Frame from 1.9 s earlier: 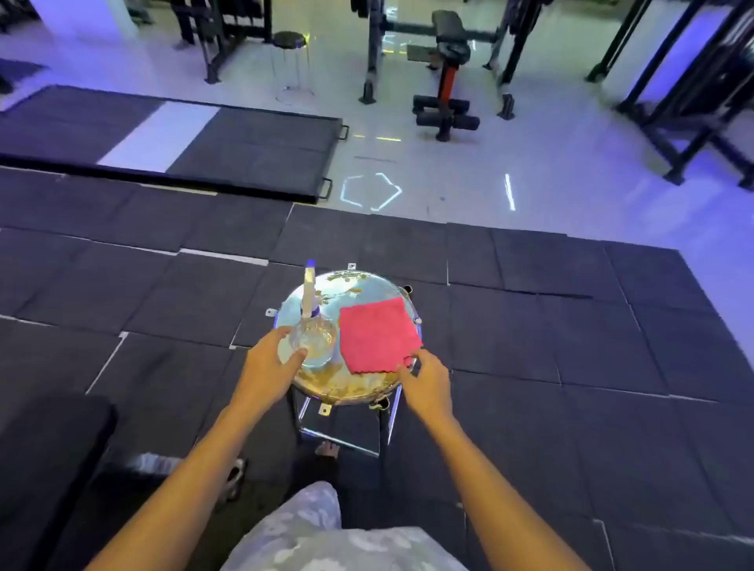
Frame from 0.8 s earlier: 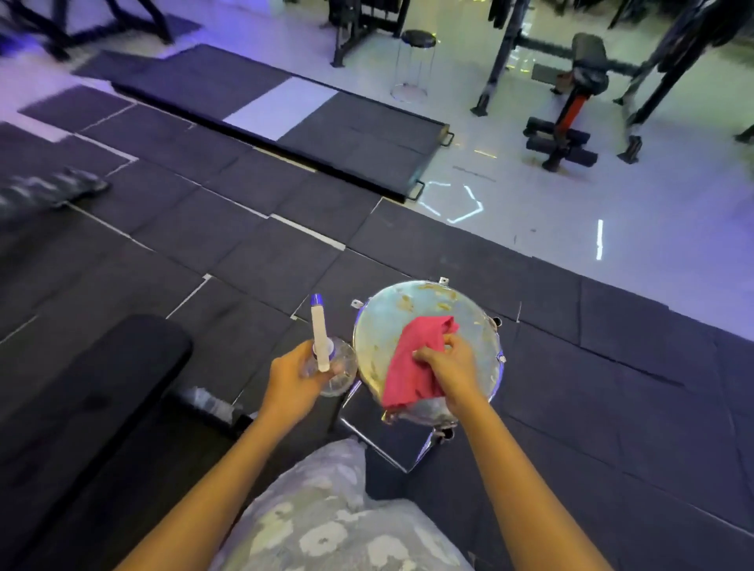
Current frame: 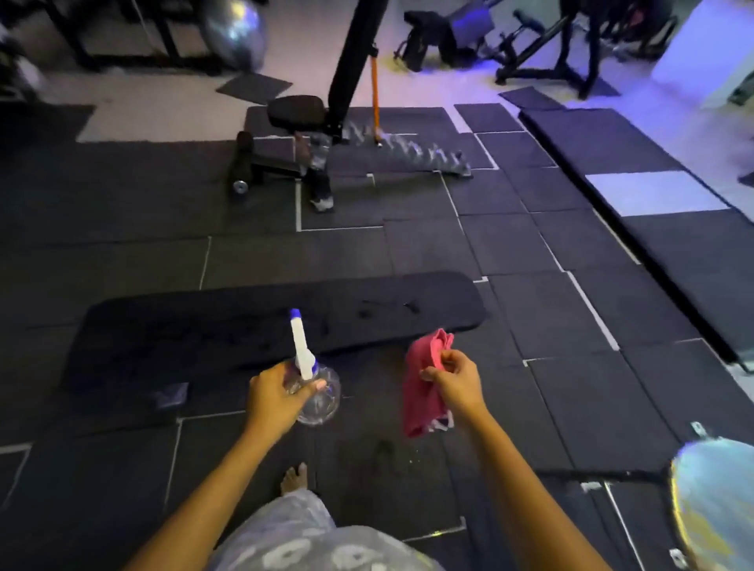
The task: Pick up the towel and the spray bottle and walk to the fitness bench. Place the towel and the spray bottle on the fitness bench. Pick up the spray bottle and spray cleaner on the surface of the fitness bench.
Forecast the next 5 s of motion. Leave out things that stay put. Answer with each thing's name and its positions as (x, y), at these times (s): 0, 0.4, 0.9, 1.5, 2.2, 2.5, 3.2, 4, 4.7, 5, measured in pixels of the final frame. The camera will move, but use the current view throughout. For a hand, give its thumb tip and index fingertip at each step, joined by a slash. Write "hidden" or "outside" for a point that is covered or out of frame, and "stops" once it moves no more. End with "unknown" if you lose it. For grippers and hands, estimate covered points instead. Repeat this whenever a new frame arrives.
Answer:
clear spray bottle with white and blue trigger: (311, 384) (233, 326) (257, 284) (257, 291) (263, 300) (263, 297) (336, 311) (375, 317) (451, 314) (467, 350)
pink towel: (424, 381) (330, 330) (338, 298) (310, 303) stops
left hand: (322, 384)/(310, 369) (238, 325)/(228, 310) (262, 280)/(254, 271) (261, 289)/(256, 281) (267, 308)/(263, 292) (255, 325)/(249, 309) (308, 320)/(311, 311) (346, 306)/(344, 299) (418, 311)/(423, 297) (426, 319)/(427, 307)
right hand: (421, 379)/(428, 367) (329, 324)/(333, 316) (336, 294)/(337, 284) (330, 307)/(334, 302) (265, 293)/(267, 280) (255, 299)/(262, 275) (336, 298)/(340, 291) (366, 298)/(360, 298) (450, 297)/(445, 291) (459, 328)/(457, 332)

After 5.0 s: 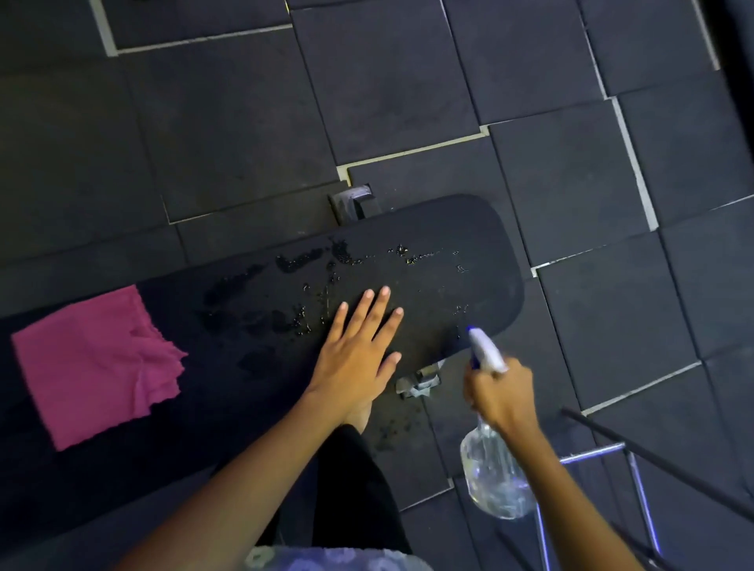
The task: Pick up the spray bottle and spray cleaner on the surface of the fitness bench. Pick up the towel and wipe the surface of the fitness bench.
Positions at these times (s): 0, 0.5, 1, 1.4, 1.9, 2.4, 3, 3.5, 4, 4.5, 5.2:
clear spray bottle with white and blue trigger: (491, 438) (409, 463) (339, 453) (170, 419) (48, 430) outside outside stops
pink towel: (98, 365) (98, 365) (98, 365) (98, 365) (98, 365) (98, 365) (98, 365) (90, 356) (147, 317) (228, 346) (193, 328)
left hand: (394, 349)/(394, 307) (292, 372)/(292, 334) (205, 423)/(210, 394) (100, 455)/(111, 419) (4, 503)/(7, 464) (14, 505)/(8, 470) (42, 492)/(44, 457) (87, 474)/(72, 441) (103, 464)/(75, 433) (128, 425)/(93, 394) (153, 401)/(125, 369)
right hand: (472, 380)/(464, 378) (358, 437)/(359, 431) (301, 455)/(276, 411) (108, 437)/(76, 366) outside outside (77, 429)/(60, 362) (38, 411)/(33, 341) (96, 339)/(98, 280) (212, 381)/(200, 326) (163, 343)/(156, 290)

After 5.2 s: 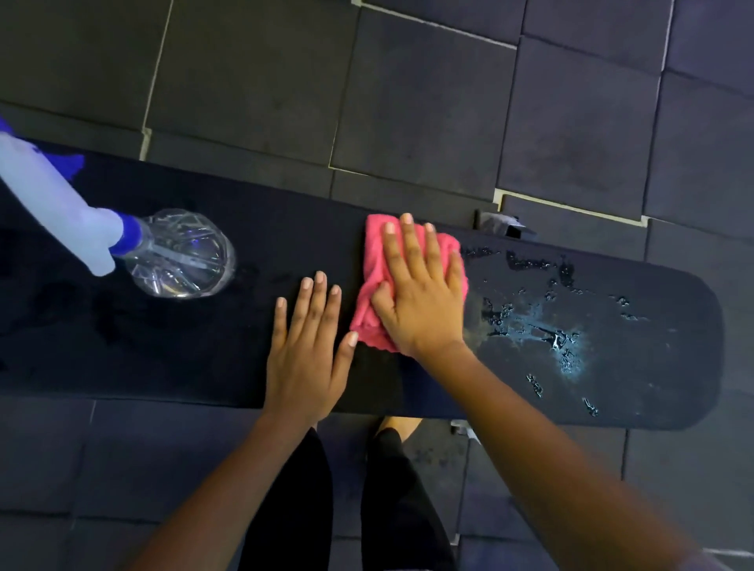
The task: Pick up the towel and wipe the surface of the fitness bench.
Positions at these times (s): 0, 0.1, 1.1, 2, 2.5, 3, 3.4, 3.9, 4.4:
pink towel: (408, 280) (444, 284) (522, 286) (667, 273) (552, 280) (557, 288) (571, 281) (610, 296) (682, 310)
left hand: (350, 330)/(333, 287) (360, 329)/(340, 283) (446, 329)/(430, 281) (444, 329)/(429, 282) (464, 327)/(447, 278) (466, 326)/(446, 279) (469, 328)/(447, 280) (472, 328)/(449, 279) (555, 337)/(549, 290)
right hand: (381, 281)/(395, 230) (425, 283)/(452, 237) (493, 277)/(531, 240) (707, 263)/(709, 270) (486, 316)/(491, 256) (516, 289)/(521, 247) (553, 293)/(559, 252) (585, 286)/(601, 259) (722, 300)/(695, 278)

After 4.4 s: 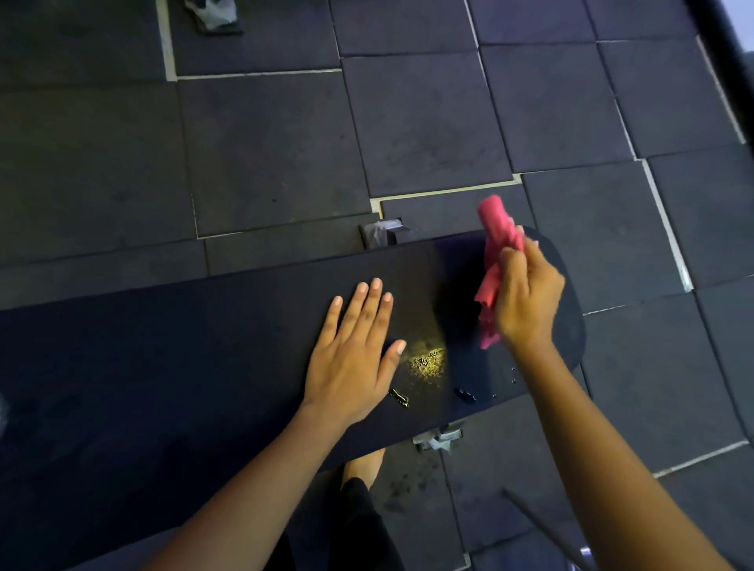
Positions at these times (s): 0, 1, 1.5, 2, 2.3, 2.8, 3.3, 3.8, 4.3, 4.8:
pink towel: (496, 268) (528, 262) (498, 272) (508, 318) (524, 333) (473, 363) (423, 373) (410, 373) (337, 399) (250, 452)
left hand: (398, 340)/(381, 294) (395, 338)/(378, 295) (395, 338)/(379, 293) (394, 339)/(378, 295) (397, 339)/(380, 294) (395, 339)/(379, 293) (285, 422)/(279, 365) (255, 440)/(250, 382) (244, 433)/(235, 379) (186, 442)/(177, 385)
right hand: (517, 248)/(498, 233) (514, 265)/(537, 240) (472, 280)/(491, 249) (497, 339)/(507, 298) (500, 343)/(521, 314) (457, 371)/(471, 332) (415, 393)/(422, 347) (393, 383)/(412, 344) (311, 423)/(328, 374) (254, 457)/(251, 404)

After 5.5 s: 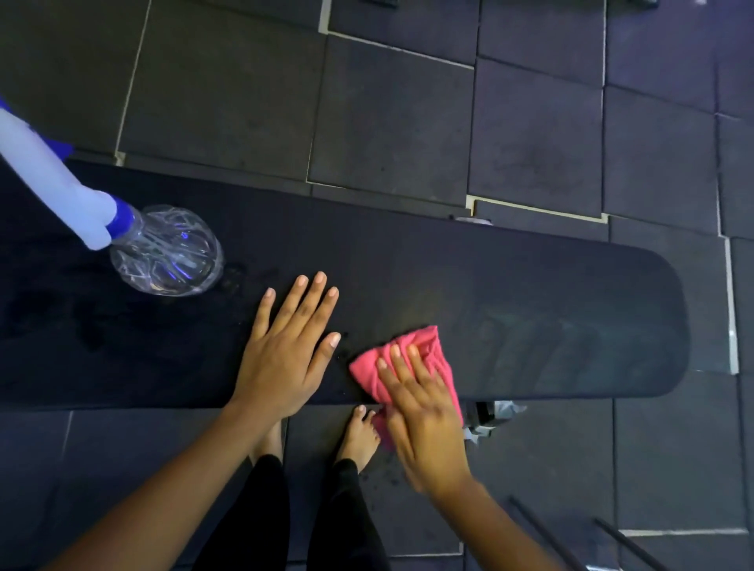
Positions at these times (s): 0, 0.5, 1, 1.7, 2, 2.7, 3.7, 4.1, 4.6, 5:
pink towel: (406, 374) (405, 305) (376, 308) (342, 303) (278, 356) (296, 353) (308, 287) (295, 374) (311, 347) (331, 307)
left hand: (334, 334)/(331, 290) (286, 330)/(281, 285) (256, 345)/(258, 304) (236, 351)/(232, 309) (209, 369)/(209, 326) (200, 367)/(197, 323) (198, 364)/(200, 323) (191, 368)/(197, 327) (192, 369)/(182, 323) (149, 358)/(140, 311)
right hand: (393, 399)/(382, 355) (376, 297)/(374, 262) (353, 297)/(367, 255) (312, 309)/(323, 260) (274, 376)/(254, 334) (276, 379)/(249, 353) (282, 293)/(276, 245) (275, 409)/(240, 377) (283, 378)/(260, 331) (281, 312)/(309, 261)

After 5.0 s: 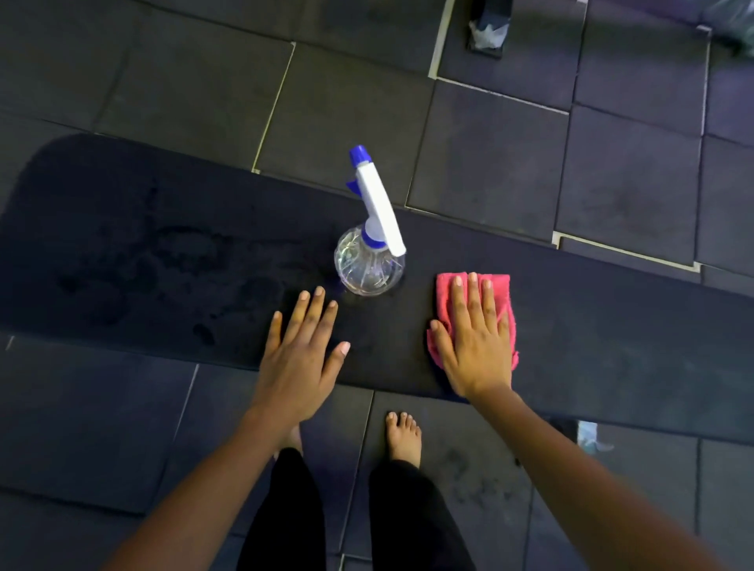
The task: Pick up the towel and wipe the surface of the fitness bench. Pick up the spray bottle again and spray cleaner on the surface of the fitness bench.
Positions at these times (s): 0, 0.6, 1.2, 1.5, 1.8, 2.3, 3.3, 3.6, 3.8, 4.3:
clear spray bottle with white and blue trigger: (372, 245) (375, 246) (372, 244) (390, 281) (399, 371) (263, 307) (251, 432) (306, 460) (331, 471) (424, 282)
left hand: (342, 342)/(330, 304) (301, 337)/(315, 309) (315, 337)/(316, 300) (316, 327)/(317, 302) (301, 318)/(308, 283) (182, 253)/(187, 219) (158, 338)/(165, 299) (222, 336)/(228, 288) (265, 345)/(277, 302) (328, 322)/(338, 285)
right hand: (441, 319)/(463, 279) (364, 278)/(394, 236) (359, 225)/(392, 148) (384, 248)/(390, 202) (378, 315)/(374, 295) (232, 262)/(219, 263) (200, 369)/(213, 365) (260, 387)/(274, 369) (291, 397)/(298, 376) (404, 231)/(441, 202)

